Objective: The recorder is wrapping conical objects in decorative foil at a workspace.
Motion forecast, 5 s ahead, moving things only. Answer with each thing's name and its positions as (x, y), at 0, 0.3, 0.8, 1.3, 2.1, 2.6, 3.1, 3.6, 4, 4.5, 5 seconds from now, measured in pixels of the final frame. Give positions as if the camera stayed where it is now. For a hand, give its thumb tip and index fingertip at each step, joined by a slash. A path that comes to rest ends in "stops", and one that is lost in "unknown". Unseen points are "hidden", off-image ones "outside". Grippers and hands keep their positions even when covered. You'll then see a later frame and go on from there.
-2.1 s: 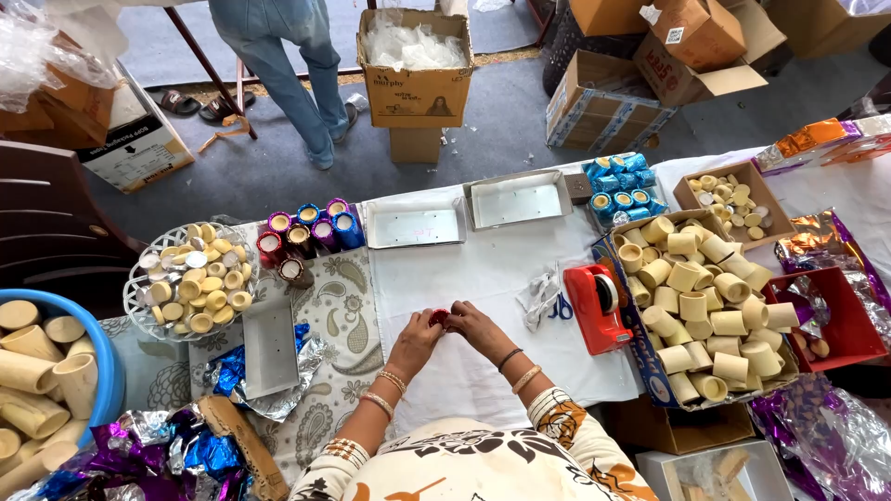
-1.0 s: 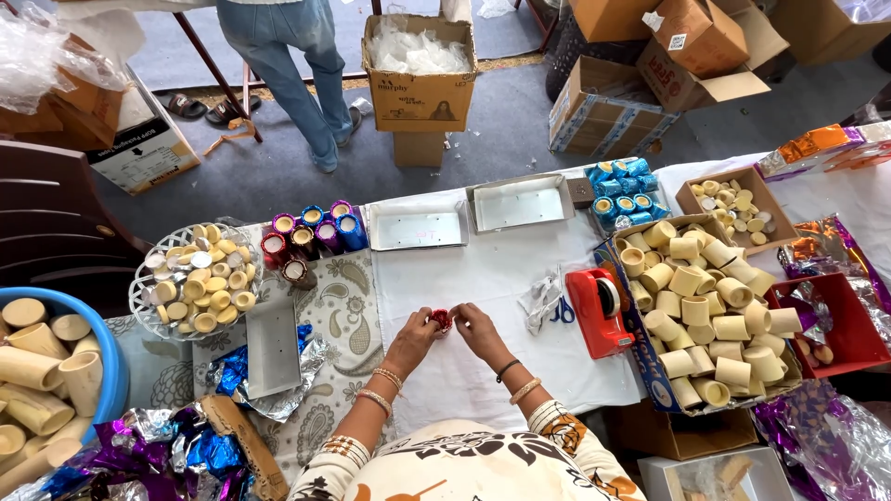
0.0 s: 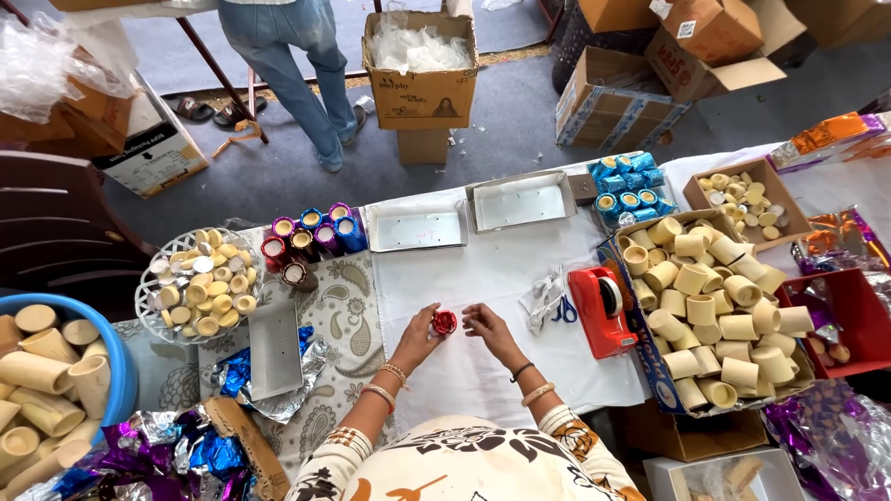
red and silver foil sheet: (443, 323) (448, 325) (446, 328) (447, 336) (444, 335) (436, 334) (422, 337) (423, 348) (428, 362) (422, 367) (414, 368)
left hand: (445, 336)/(439, 303) (459, 339)/(444, 315) (448, 334)/(450, 312) (445, 333)/(452, 322) (448, 347)/(449, 320) (430, 336)/(434, 319) (421, 351)/(411, 327) (417, 355)/(407, 334) (420, 369)/(415, 342) (414, 373)/(412, 345) (408, 370)/(407, 345)
right hand: (470, 319)/(464, 312) (457, 333)/(462, 319) (455, 328)/(460, 327) (457, 327)/(455, 325) (455, 323)/(452, 321) (461, 327)/(458, 317) (429, 351)/(430, 320) (430, 360)/(426, 333) (431, 354)/(429, 347) (426, 355)/(425, 351) (423, 363)/(421, 358)

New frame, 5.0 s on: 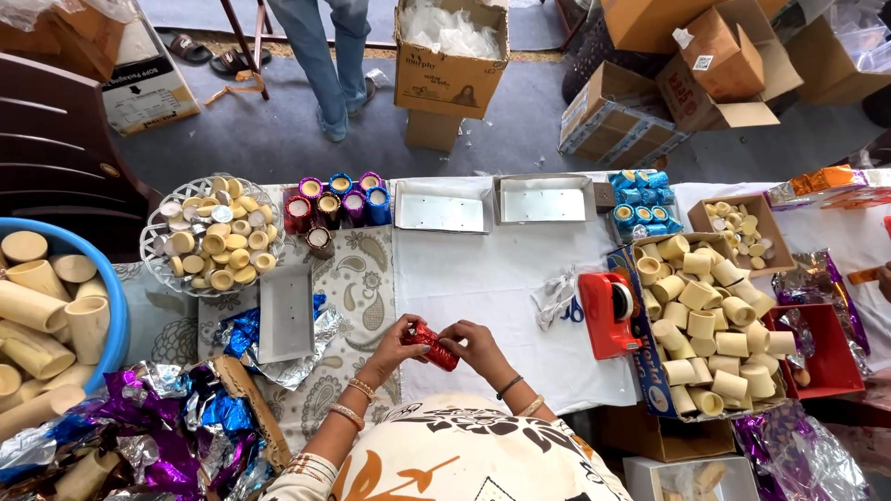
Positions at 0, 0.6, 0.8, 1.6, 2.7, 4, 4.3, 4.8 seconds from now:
red and silver foil sheet: (433, 347) (440, 349) (441, 350) (440, 347) (437, 350) (439, 326) (444, 321) (446, 318)
left hand: (427, 347)/(425, 323) (437, 349)/(436, 325) (439, 348)/(438, 324) (436, 344)/(434, 323) (433, 331)/(434, 325) (420, 310)/(430, 308) (436, 328)/(425, 301) (428, 336)/(419, 296)
right hand: (443, 342)/(442, 337) (446, 337)/(447, 333) (446, 342)/(448, 333) (450, 330)/(452, 334) (449, 343)/(452, 332) (456, 330)/(452, 313) (459, 349)/(449, 340) (459, 320)/(460, 306)

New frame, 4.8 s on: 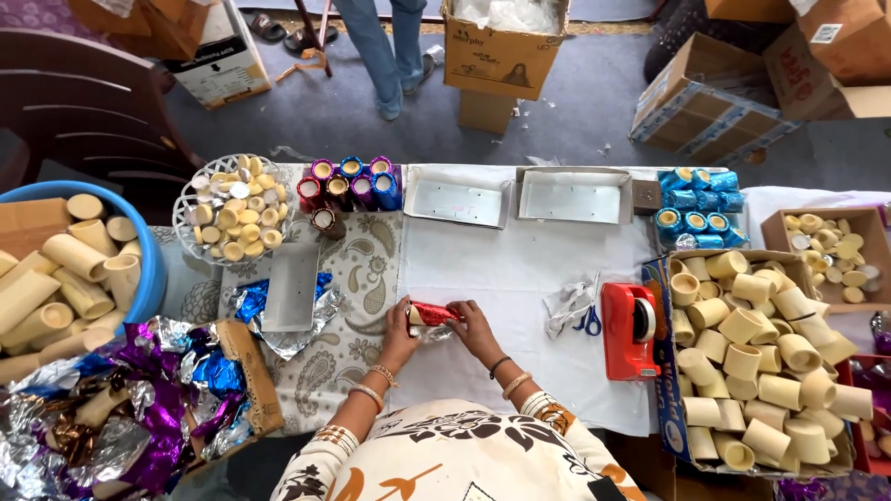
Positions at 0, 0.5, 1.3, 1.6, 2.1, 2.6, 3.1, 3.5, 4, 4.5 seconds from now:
red and silver foil sheet: (434, 317) (440, 323) (436, 318) (439, 315) (445, 316) (448, 322) (453, 337) stops
pale wooden cone: (418, 315) hidden hidden hidden hidden hidden hidden (439, 330) (432, 324) (432, 324)
left hand: (418, 334)/(407, 294) (433, 330)/(435, 304) (432, 328)/(432, 301) (436, 327)/(435, 298) (437, 327)/(438, 298) (449, 327)/(439, 298) (448, 307)/(445, 308) (436, 298)/(431, 298) (405, 282)/(398, 281) (437, 288)/(438, 288)
right hand: (446, 320)/(448, 305) (446, 333)/(456, 316) (452, 316)/(455, 313) (453, 308)/(454, 301) (459, 313)/(457, 297) (459, 307)/(463, 296) (457, 309)/(463, 297) (466, 307)/(467, 299) (466, 299)/(466, 297) (455, 299)/(456, 295)

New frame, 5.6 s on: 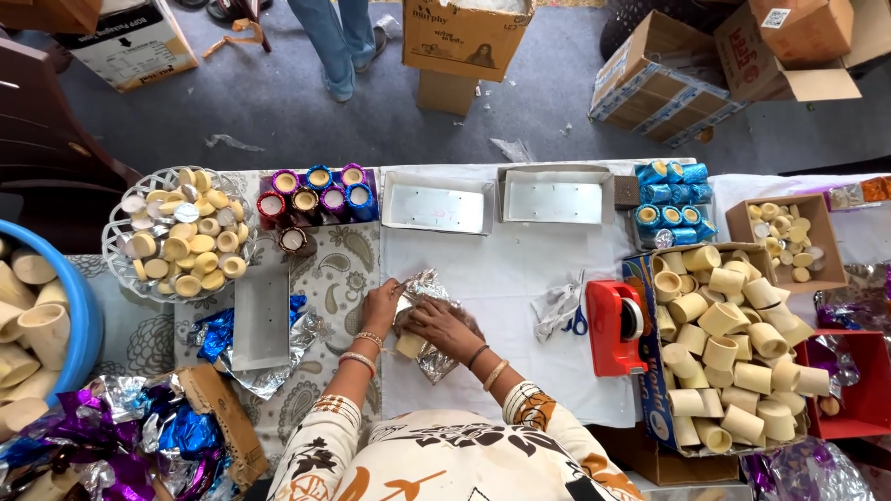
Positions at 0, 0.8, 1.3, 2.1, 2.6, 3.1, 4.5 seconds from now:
red and silver foil sheet: (432, 299) (442, 316) (442, 306) (422, 324) (452, 296) (451, 295) (442, 288)
pale wooden cone: (412, 341) (428, 312) (431, 314) (435, 314) (427, 303) stops
left hand: (403, 286)/(398, 286) (406, 286)/(392, 279) (381, 277)/(375, 277) (380, 304)/(377, 307) (398, 319)/(394, 318) (402, 322)/(396, 318) (420, 323)/(423, 318)
right hand: (424, 333)/(404, 322) (426, 329)/(435, 298) (428, 329)/(436, 299) (436, 330)/(441, 301) (421, 320)/(438, 295) (420, 315)/(433, 283) (439, 323)/(440, 306)

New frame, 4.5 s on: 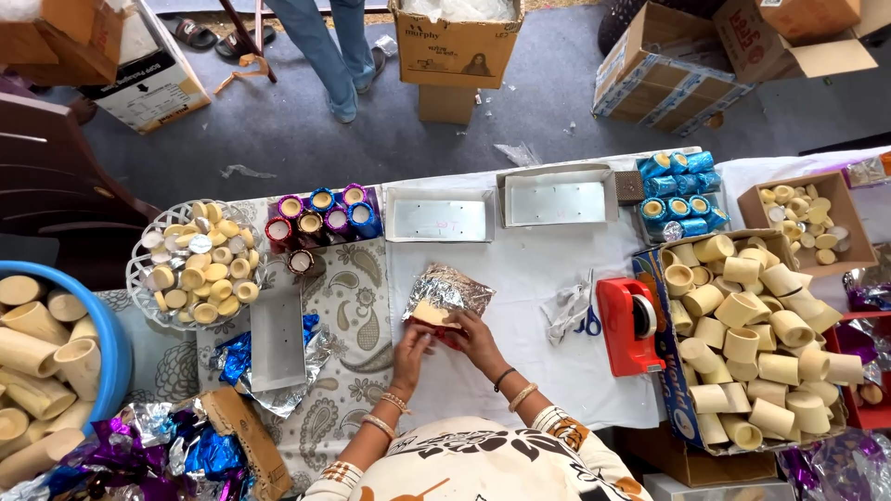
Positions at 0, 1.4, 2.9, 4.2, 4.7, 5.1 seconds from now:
red and silver foil sheet: (448, 299) (443, 308) (443, 312) (443, 314) (446, 320) (440, 330)
left hand: (429, 335)/(432, 330) (431, 334)/(433, 323) (414, 321)/(407, 309) (439, 344)/(439, 322) stops
right hand: (447, 334)/(446, 317) (457, 317)/(465, 314) (448, 347)/(443, 319) (452, 292)/(450, 280) (450, 300)/(449, 297) (449, 326)/(448, 322)

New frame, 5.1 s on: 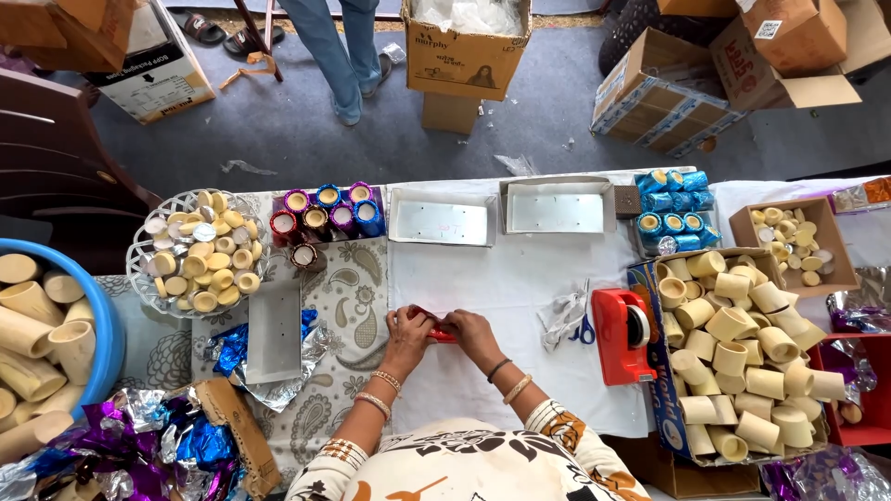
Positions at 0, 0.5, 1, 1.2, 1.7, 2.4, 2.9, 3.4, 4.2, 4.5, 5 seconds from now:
red and silver foil sheet: (437, 330) (438, 329) (440, 328) (440, 327) (446, 326) (444, 329) (431, 327) (426, 326) (429, 316) (427, 315) (433, 310)
left hand: (435, 341)/(436, 320) (436, 343)/(432, 302) (419, 342)/(420, 339) (413, 347)/(416, 342) (428, 336)/(433, 323) (426, 337)/(425, 323) (428, 336)/(422, 323) (406, 318)/(400, 320) (420, 327)/(421, 304) (430, 339)/(438, 321) (427, 324)/(440, 309)
right hand: (447, 326)/(446, 322) (448, 344)/(441, 336) (450, 346)/(442, 337) (450, 346)/(443, 340) (450, 345)/(441, 337) (456, 357)/(454, 350) (433, 338)/(431, 309) (433, 339)/(431, 308) (442, 320)/(438, 309) (441, 313)/(439, 309) (446, 302)/(443, 300)

